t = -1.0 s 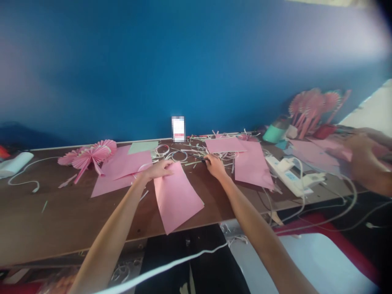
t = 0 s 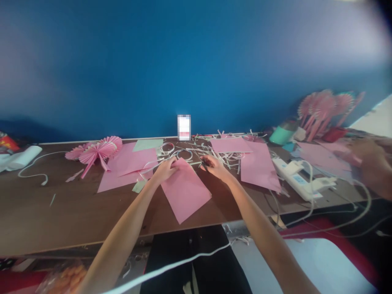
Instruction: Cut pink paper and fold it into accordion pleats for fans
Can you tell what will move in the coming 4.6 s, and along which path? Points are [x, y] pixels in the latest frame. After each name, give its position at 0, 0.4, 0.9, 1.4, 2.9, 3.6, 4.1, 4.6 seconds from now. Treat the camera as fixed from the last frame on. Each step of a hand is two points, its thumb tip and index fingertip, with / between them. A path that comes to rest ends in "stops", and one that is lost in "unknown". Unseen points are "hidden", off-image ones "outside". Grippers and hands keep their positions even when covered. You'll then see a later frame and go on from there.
black-handled scissors: [203, 163] [201, 168] [202, 170] [203, 169] [203, 171] stops
left hand: [180, 168]/[177, 167] [178, 168]/[178, 161] [182, 163]/[182, 166] [176, 159]/[177, 162] [180, 163]/[179, 166] stops
right hand: [202, 167]/[200, 159] [201, 173]/[198, 167] [202, 177]/[196, 171] [202, 175]/[198, 171] [202, 178]/[197, 172] [200, 177]/[195, 170] stops

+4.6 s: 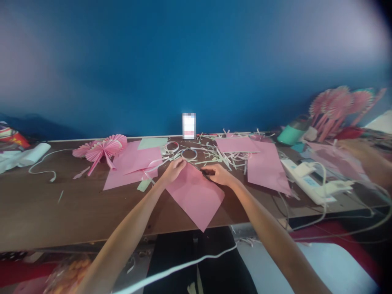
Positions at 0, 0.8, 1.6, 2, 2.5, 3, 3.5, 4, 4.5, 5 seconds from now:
pink paper sheet with pale green backing: [195, 194] [189, 188] [185, 183] [186, 177] [188, 180] [190, 181] stops
black-handled scissors: [205, 171] [210, 166] [211, 168] [214, 168] [210, 165] [210, 165] [214, 167] stops
left hand: [186, 161]/[186, 166] [183, 163]/[179, 162] [179, 167]/[178, 158] [177, 163]/[177, 156] [180, 164]/[177, 154] [182, 165]/[179, 156] [181, 165]/[176, 153] stops
right hand: [205, 177]/[198, 170] [208, 169]/[205, 164] [210, 174]/[207, 169] [211, 166]/[206, 163] [206, 171]/[204, 162] [208, 170]/[205, 164] [210, 174]/[206, 170] [209, 177]/[206, 175] stops

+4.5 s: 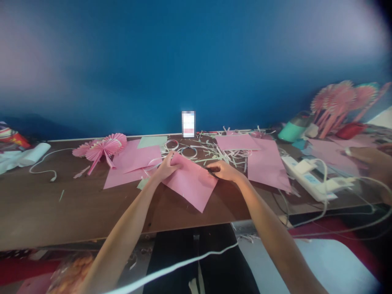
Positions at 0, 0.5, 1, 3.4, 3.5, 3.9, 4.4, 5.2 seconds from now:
left hand: [182, 164]/[174, 150] [182, 164]/[176, 151] [181, 164]/[173, 150] [183, 167]/[180, 154] [183, 167]/[180, 154] [183, 167]/[179, 153] [183, 167]/[180, 155] [185, 168]/[183, 157]

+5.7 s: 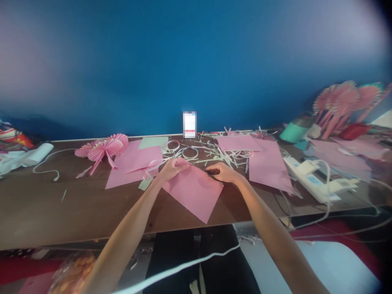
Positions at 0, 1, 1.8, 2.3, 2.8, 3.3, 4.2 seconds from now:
pink paper sheet with pale green backing: [195, 190] [195, 191] [195, 191] [195, 191] [195, 193] [195, 208] [198, 202]
left hand: [188, 166]/[187, 164] [187, 165]/[188, 166] [187, 165]/[188, 166] [187, 165]/[188, 166] [188, 166]/[188, 168] [194, 175]/[193, 176] [194, 172]/[194, 172]
right hand: [209, 178]/[203, 174] [211, 177]/[203, 173] [210, 178]/[202, 173] [208, 177]/[201, 171] [207, 175]/[203, 171] [199, 175]/[199, 166] [204, 170]/[203, 162]

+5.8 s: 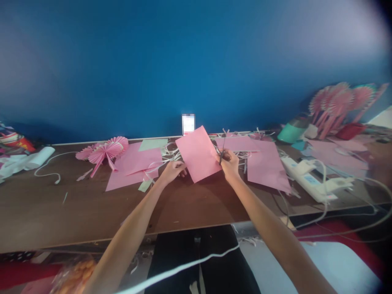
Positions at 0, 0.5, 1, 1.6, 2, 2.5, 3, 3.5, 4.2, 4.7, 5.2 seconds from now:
pink paper sheet with pale green backing: [199, 154] [200, 153] [192, 157] [168, 147] [170, 147] stops
black-handled scissors: [222, 153] [225, 153] [218, 154] [211, 165] stops
left hand: [187, 165]/[187, 170] [178, 159]/[177, 155] [194, 165]/[193, 161] [175, 157]/[171, 151] [175, 158]/[173, 152] stops
right hand: [217, 156]/[220, 150] [218, 156]/[221, 150] [212, 158]/[214, 152] [207, 168]/[205, 164] stops

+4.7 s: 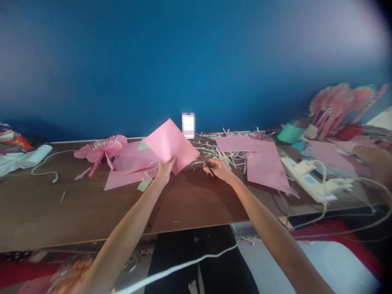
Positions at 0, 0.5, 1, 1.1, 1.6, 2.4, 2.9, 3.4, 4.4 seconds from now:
pink paper sheet with pale green backing: [171, 146] [172, 146] [171, 147] [171, 147] [171, 144] [167, 143] [168, 143] [173, 145] [183, 150]
black-handled scissors: [209, 165] [208, 165] [208, 165] [208, 165] [209, 165] [211, 166] [211, 166] [210, 165] [214, 158]
left hand: [176, 158]/[172, 152] [176, 158]/[173, 152] [177, 158]/[173, 153] [176, 158]/[173, 153] [179, 160]/[175, 152] [178, 159]/[176, 161] [178, 160]/[176, 161] unknown
right hand: [205, 169]/[202, 164] [205, 169]/[202, 165] [205, 168]/[202, 165] [205, 169]/[202, 165] [205, 168]/[202, 164] [207, 169]/[203, 164] [207, 169]/[203, 164] [207, 169]/[203, 164] [208, 164]/[209, 157]

